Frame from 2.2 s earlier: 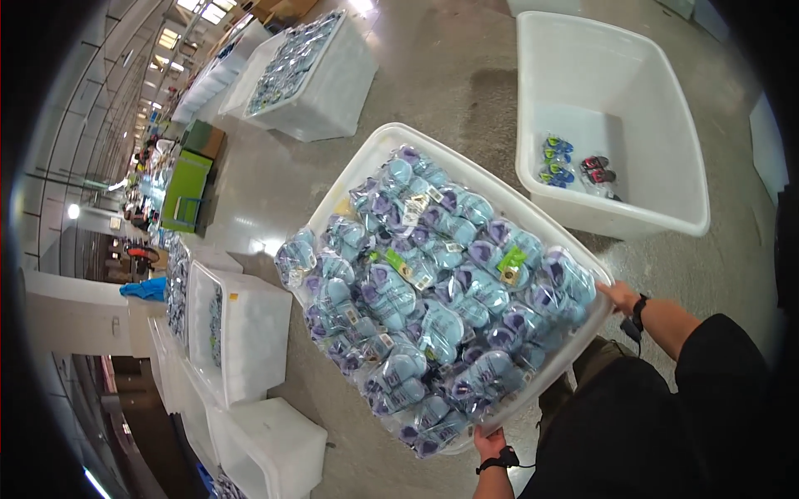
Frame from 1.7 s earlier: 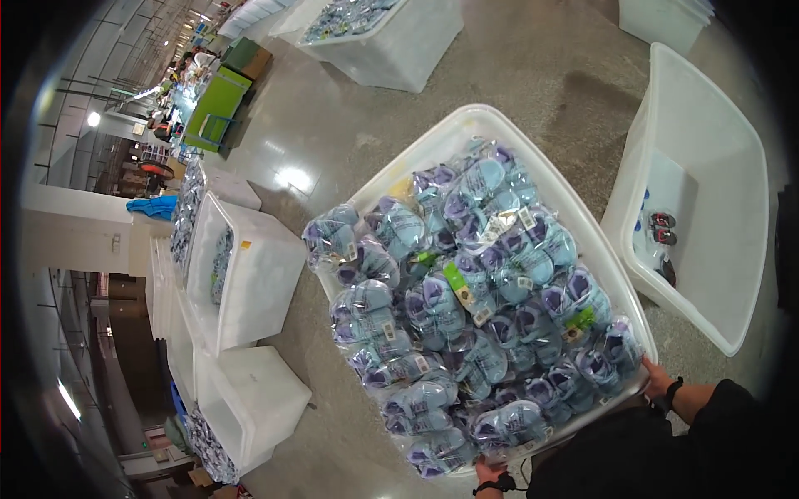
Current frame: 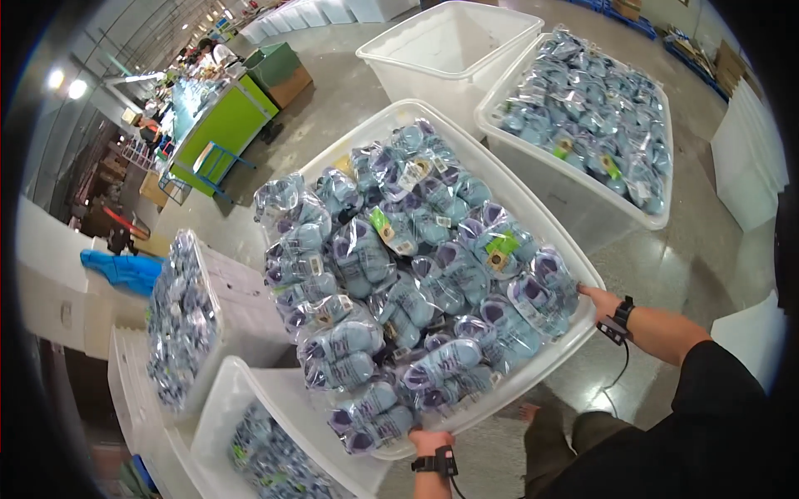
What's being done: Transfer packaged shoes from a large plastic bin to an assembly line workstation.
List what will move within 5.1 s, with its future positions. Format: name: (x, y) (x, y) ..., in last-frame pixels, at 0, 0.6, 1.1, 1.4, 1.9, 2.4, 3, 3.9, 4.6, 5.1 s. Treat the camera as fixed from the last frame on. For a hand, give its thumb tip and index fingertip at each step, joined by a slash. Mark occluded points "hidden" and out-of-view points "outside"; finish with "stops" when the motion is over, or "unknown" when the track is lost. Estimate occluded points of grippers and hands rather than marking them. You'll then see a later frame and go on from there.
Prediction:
white plastic bin full of bagged shoes: (422, 281) (428, 272) (426, 262) (432, 264) (425, 250) stops
bagged pair of blue and purple shoes: hidden hidden hidden hidden hidden hidden hidden (160, 292) (171, 295) (157, 308)
left hand: (414, 420)/(429, 412) (414, 410)/(433, 404) (413, 393)/(428, 396) (413, 388)/(428, 389) (414, 416)/(417, 417) (333, 456)/(334, 458) (253, 401)/(258, 401) (180, 292)/(182, 295) (168, 297)/(172, 302) (160, 320)/(150, 317)
right hand: (581, 291)/(582, 296) (582, 286)/(585, 292) (581, 291)/(586, 297) (581, 292)/(589, 299) (573, 326)/(569, 323) (465, 411)/(470, 413) (307, 403)/(315, 400) (250, 293)/(257, 294) (148, 248)/(157, 242) (154, 271)/(160, 253)

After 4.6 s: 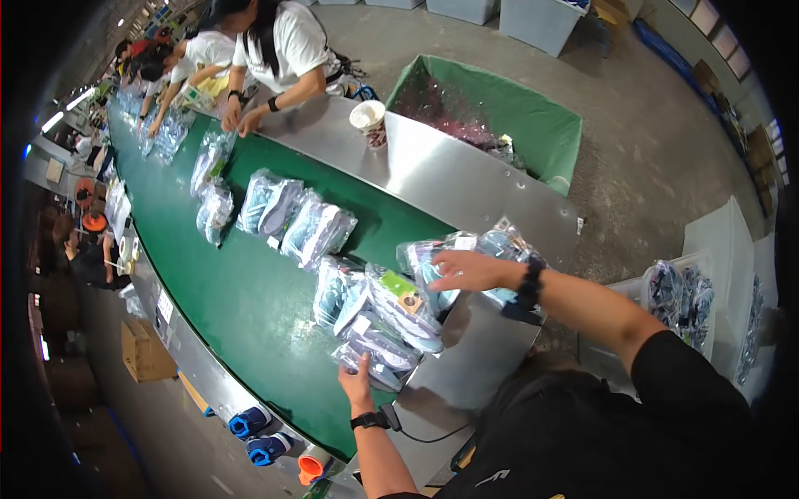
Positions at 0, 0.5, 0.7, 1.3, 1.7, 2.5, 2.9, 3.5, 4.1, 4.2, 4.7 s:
bagged pair of blue and purple shoes: (375, 353) (396, 401) (418, 404) (417, 408) (409, 395) (386, 404) (388, 401) (445, 356) (611, 299) (605, 302) (701, 303)
bagged pair of blue and purple shoes: (403, 306) (401, 319) (405, 326) (512, 186) (499, 186) stops
bagged pair of blue and purple shoes: (431, 264) (431, 264) (431, 264) (431, 264) (431, 264) (453, 348) (449, 345) (540, 301) (695, 291) (697, 289) (695, 277)
left hand: (365, 356)/(348, 354) (397, 422)/(366, 417) (413, 442)/(393, 427) (418, 433)/(388, 425) (410, 419)/(364, 405) (376, 427)/(352, 419) (367, 416)/(370, 408) (411, 375)/(407, 359) (569, 305)/(583, 277) (573, 305)/(576, 275) (682, 304)/(691, 273)
right hand: (437, 285)/(440, 269) (381, 317)/(383, 274) (404, 315)/(392, 275) (543, 222)/(531, 198) (435, 241)/(428, 216) (480, 334)/(455, 306) (476, 342)/(471, 308) (573, 311)/(569, 300) (717, 309)/(710, 306) (717, 298)/(708, 303) (707, 307)/(692, 305)

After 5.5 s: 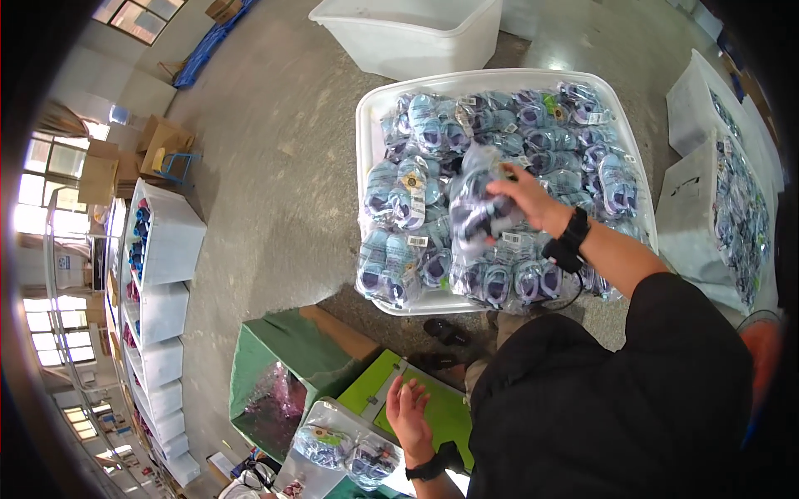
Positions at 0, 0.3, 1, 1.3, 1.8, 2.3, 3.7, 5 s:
bagged pair of blue and purple shoes: (481, 200) (462, 183) (439, 186) (432, 180) hidden hidden hidden hidden
left hand: (404, 389)/(399, 377) (406, 440)/(406, 433) (446, 487)/(448, 482) outside/(466, 496) outside outside outside outside
right hand: (491, 185)/(493, 172) (486, 179)/(483, 180) (407, 207)/(424, 198) (410, 194)/(422, 192) (421, 185)/(429, 185) (348, 434)/(344, 428) outside (434, 491)/(408, 485)

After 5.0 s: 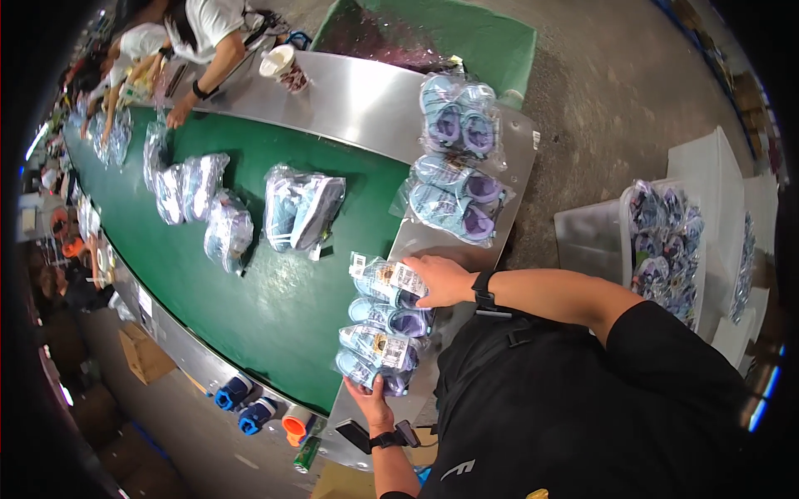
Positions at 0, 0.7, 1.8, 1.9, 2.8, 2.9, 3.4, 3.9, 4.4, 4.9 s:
bagged pair of blue and purple shoes: (377, 358) (445, 338) (700, 298) (691, 295) hidden hidden hidden hidden hidden hidden
bagged pair of blue and purple shoes: (391, 297) (424, 280) (689, 339) (679, 334) hidden hidden hidden hidden hidden hidden
bagged pair of blue and purple shoes: (302, 210) (302, 210) (302, 210) (302, 210) (302, 210) (302, 210) (302, 210) (369, 227) (379, 268) (376, 265)
left hand: (380, 379)/(346, 373) (421, 269)/(408, 246) (698, 286)/(700, 267) (688, 276)/(690, 261) (435, 293)/(421, 287) (419, 297)/(410, 293) (325, 254)/(307, 255) (362, 243)/(343, 244) (381, 311)/(355, 299) (362, 287)/(344, 275)
right hand: (422, 303)/(408, 261) (462, 290)/(470, 264) (682, 358)/(680, 355) (673, 351)/(672, 349) (658, 319)/(660, 308) (649, 313)/(651, 303) (620, 296)/(622, 282) (606, 301)/(610, 288) (593, 300)/(596, 286) (600, 297)/(599, 283)

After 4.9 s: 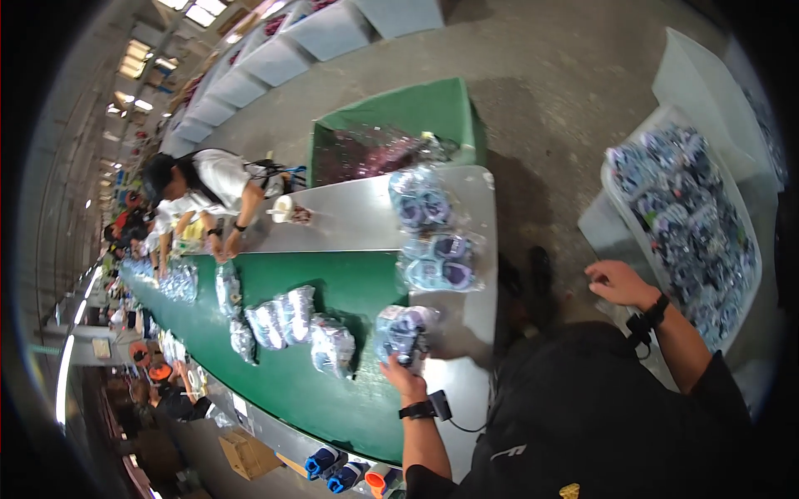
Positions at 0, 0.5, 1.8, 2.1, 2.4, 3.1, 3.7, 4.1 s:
bagged pair of blue and purple shoes: (404, 334) (582, 256) (732, 295) (734, 297) (735, 295) hidden hidden hidden
bagged pair of blue and purple shoes: (332, 344) (332, 344) (332, 344) (332, 344) (332, 344) (332, 344) (377, 354) (397, 352)
left hand: (395, 353)/(383, 349) (515, 297)/(485, 261) (561, 312)/(545, 298) (541, 331)/(526, 325) (529, 356)/(515, 352) (397, 367)/(385, 367) (365, 355)/(345, 355) (394, 363)/(379, 371)
right hand: (596, 288)/(592, 275) (613, 280)/(603, 250) (721, 314)/(737, 312) (726, 310)/(737, 300) (730, 299)/(739, 290) (716, 238)/(722, 222) (562, 174)/(551, 155) (464, 250)/(465, 235)

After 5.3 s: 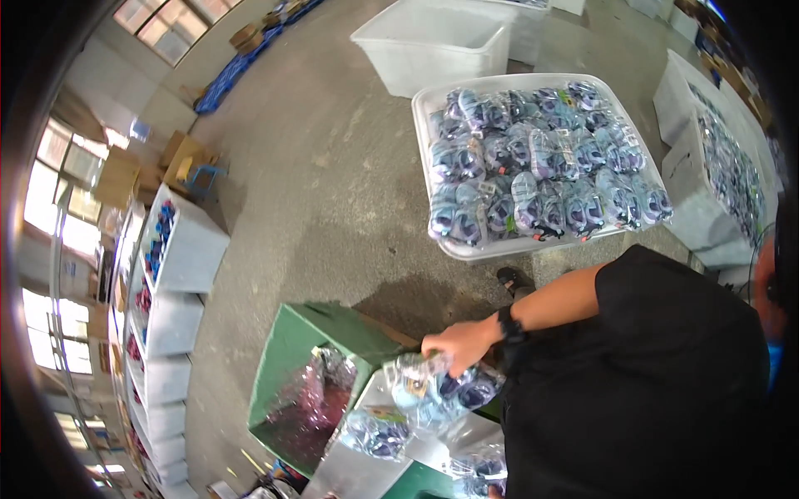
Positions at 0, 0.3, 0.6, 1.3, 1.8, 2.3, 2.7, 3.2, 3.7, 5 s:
bagged pair of blue and purple shoes: (443, 387) (481, 220) (530, 138) (497, 104) (506, 104) (524, 116) (526, 115) (526, 111) (533, 99) hidden
bagged pair of blue and purple shoes: (478, 464) (414, 419) (419, 251) (425, 139) (446, 121) (448, 123) (446, 125) (446, 125) (446, 125) hidden
left hand: (472, 477)/(444, 487) (428, 443)/(390, 443) (419, 268)/(374, 252) (415, 144)/(404, 132) (456, 135)/(439, 116) (470, 144)/(462, 130) (483, 131)/(477, 115) (487, 145)/(481, 124) (408, 258)/(389, 248) outside
right hand: (456, 374)/(430, 354) (504, 229)/(485, 200) (551, 149)/(546, 140) (521, 115)/(522, 112) (525, 115)/(529, 106) (542, 132)/(541, 123) (541, 131)/(542, 121) (517, 136)/(508, 129) (540, 145)/(535, 129) (476, 353)/(455, 353)

